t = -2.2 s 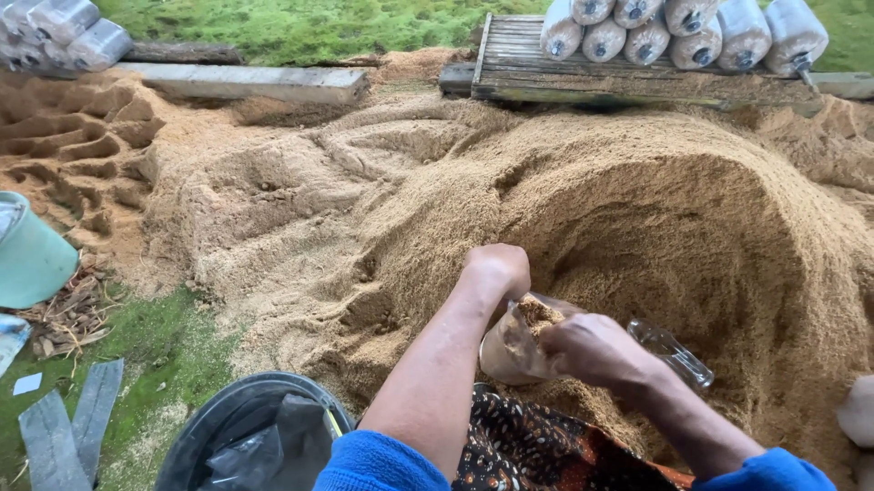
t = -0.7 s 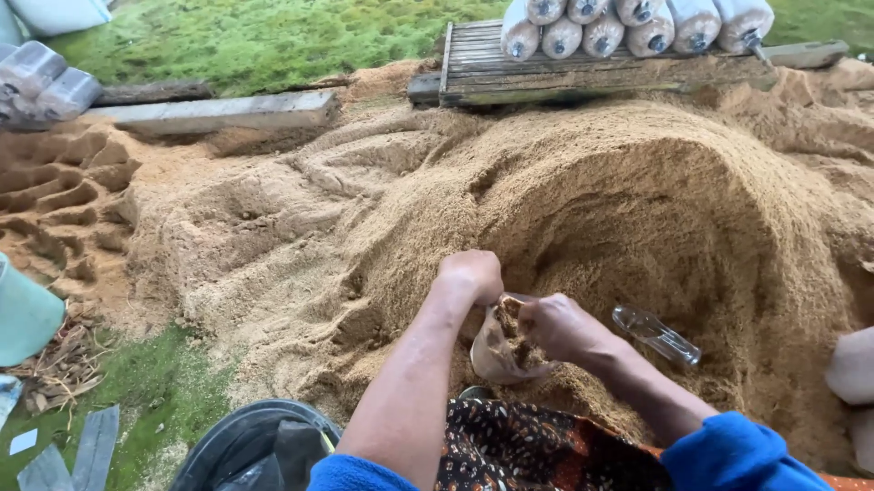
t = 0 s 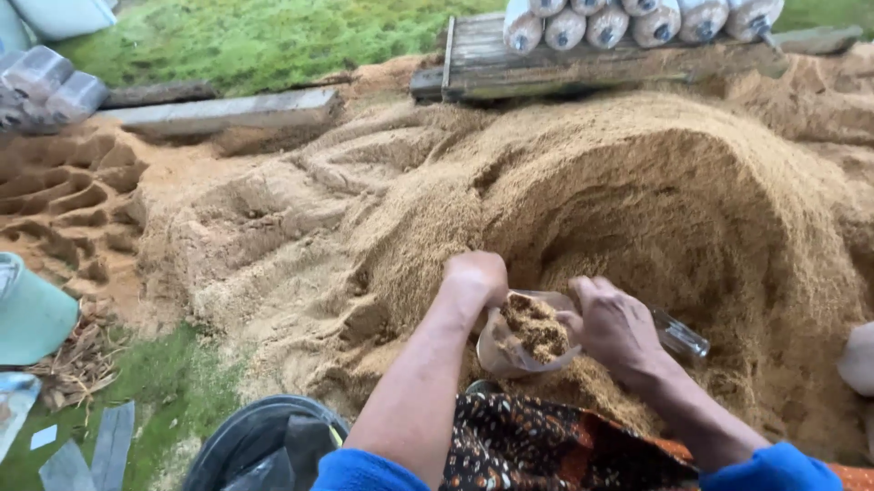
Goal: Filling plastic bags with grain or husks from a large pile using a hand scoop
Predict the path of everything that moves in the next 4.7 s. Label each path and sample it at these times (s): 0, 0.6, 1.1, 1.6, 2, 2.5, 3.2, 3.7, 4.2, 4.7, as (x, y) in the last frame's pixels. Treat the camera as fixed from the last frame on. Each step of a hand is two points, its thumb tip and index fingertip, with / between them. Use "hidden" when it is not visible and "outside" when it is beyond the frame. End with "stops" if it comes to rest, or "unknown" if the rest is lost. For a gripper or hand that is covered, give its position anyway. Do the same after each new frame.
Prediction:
clear plastic bag filled with husks: (527, 336) (519, 339) (520, 340) (508, 345) (509, 344) (513, 344) (526, 339) (523, 333) (839, 273) outside
left hand: (489, 311)/(485, 299) (479, 300)/(474, 299) (482, 309)/(479, 313) (491, 307)/(484, 306) (492, 308)/(490, 302) (493, 298)/(489, 295) (491, 310)/(487, 310) (482, 300)/(473, 298) (751, 218)/(726, 250) outside
right hand: (565, 324)/(559, 305) (560, 314)/(566, 319) (548, 307)/(542, 306) (526, 319)/(533, 327) (531, 319)/(537, 321) (536, 323)/(535, 318) (539, 297)/(555, 285) (563, 321)/(574, 328) outside unknown

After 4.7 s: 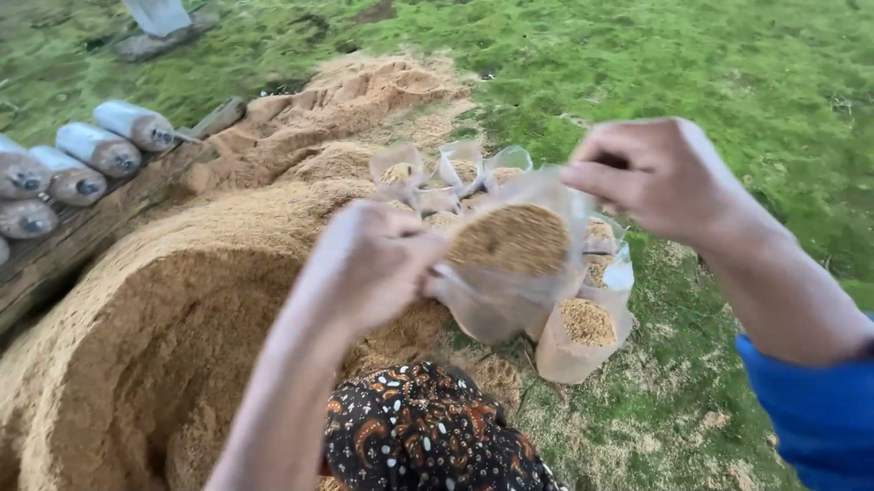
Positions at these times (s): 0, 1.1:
clear plastic bag filled with husks: (508, 259) (639, 344)
left hand: (439, 248)/(446, 269) (605, 319)/(610, 334)
right hand: (570, 172)/(580, 190) (653, 305)/(655, 308)

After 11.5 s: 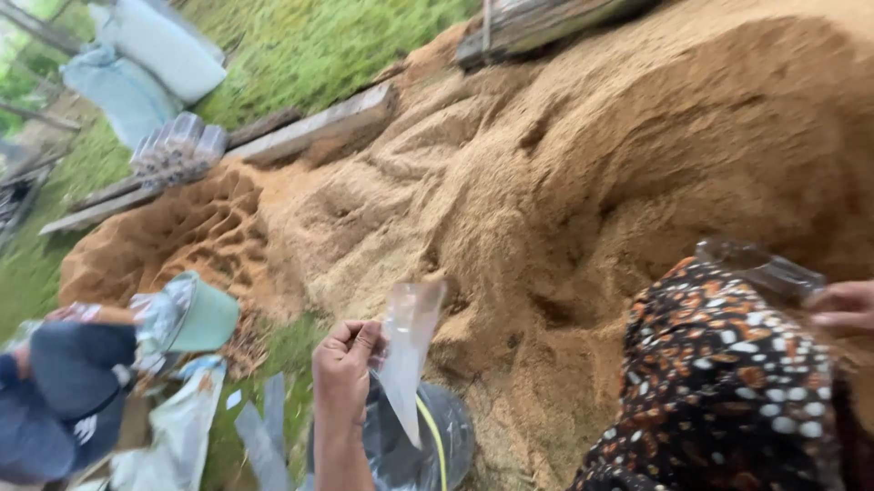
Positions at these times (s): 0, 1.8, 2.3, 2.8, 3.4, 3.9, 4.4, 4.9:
clear plastic bottle scoop: hidden hidden hidden hidden (803, 293) (765, 294) outside outside
clear plastic bag: (407, 355) hidden hidden (726, 270) (744, 269) (724, 250) (749, 232) (730, 236)

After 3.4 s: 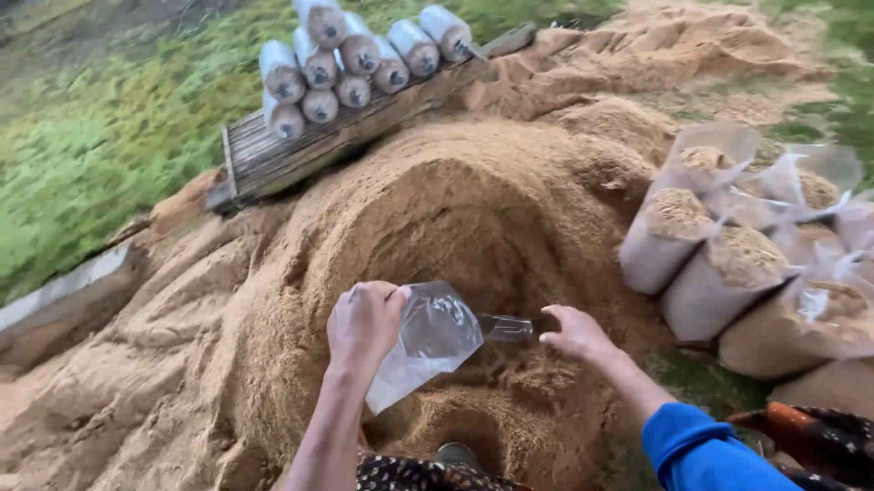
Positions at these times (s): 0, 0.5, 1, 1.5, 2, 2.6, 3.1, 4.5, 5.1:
clear plastic bottle scoop: (503, 327) (491, 332) (553, 352) (574, 369) (574, 369) (574, 369) (557, 365) (507, 363) (500, 326)
clear plastic bag: (423, 341) (416, 326) (424, 310) (413, 316) (406, 314) (428, 325) (433, 342) (414, 341) (421, 347)
left hand: (404, 300)/(407, 306) (392, 291)/(395, 289) (387, 278)/(393, 277) (372, 283)/(377, 282) (364, 284)/(369, 282) (392, 280)/(390, 289) (411, 292)/(411, 294) (391, 291)/(381, 311) (394, 296)/(393, 311)
right hand: (541, 341)/(542, 313) (514, 352)/(514, 329) (574, 379)/(575, 345) (463, 363)/(473, 370) (465, 362)/(467, 366) (692, 414)/(707, 418) (579, 393)/(577, 358) (526, 396)/(531, 359) (533, 362)/(524, 336)

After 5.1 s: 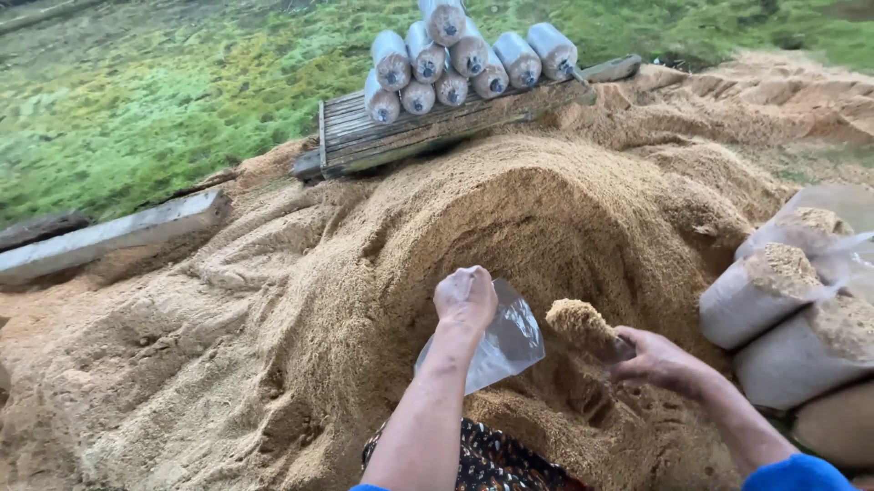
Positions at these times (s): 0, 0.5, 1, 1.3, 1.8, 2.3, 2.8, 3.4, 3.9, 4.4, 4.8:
clear plastic bottle scoop: (590, 334) (547, 321) (517, 311) (573, 303) (600, 379) (575, 357) (619, 320) (548, 327) (641, 328) (652, 371) (583, 352)
clear plastic bag: (500, 338) (503, 348) (498, 339) (497, 335) (511, 339) (519, 343) (533, 346) (531, 356) (537, 357) (551, 358) (548, 351)
left hand: (482, 283)/(477, 299) (482, 289)/(479, 297) (489, 291)/(481, 295) (479, 283)/(484, 290) (510, 313)/(505, 315) (508, 303)/(497, 315) (531, 315)/(516, 328) (527, 320)/(518, 328) (537, 363)/(505, 340) (518, 331)/(519, 343) (510, 323)/(509, 335)
right hand: (614, 379)/(603, 351) (585, 360)/(582, 338) (553, 306)/(543, 296) (603, 340)/(596, 298) (608, 411)/(612, 388) (567, 388)/(576, 363) (639, 361)/(630, 330) (574, 349)/(564, 330) (681, 361)/(665, 326) (664, 393)/(659, 365) (587, 378)/(587, 353)

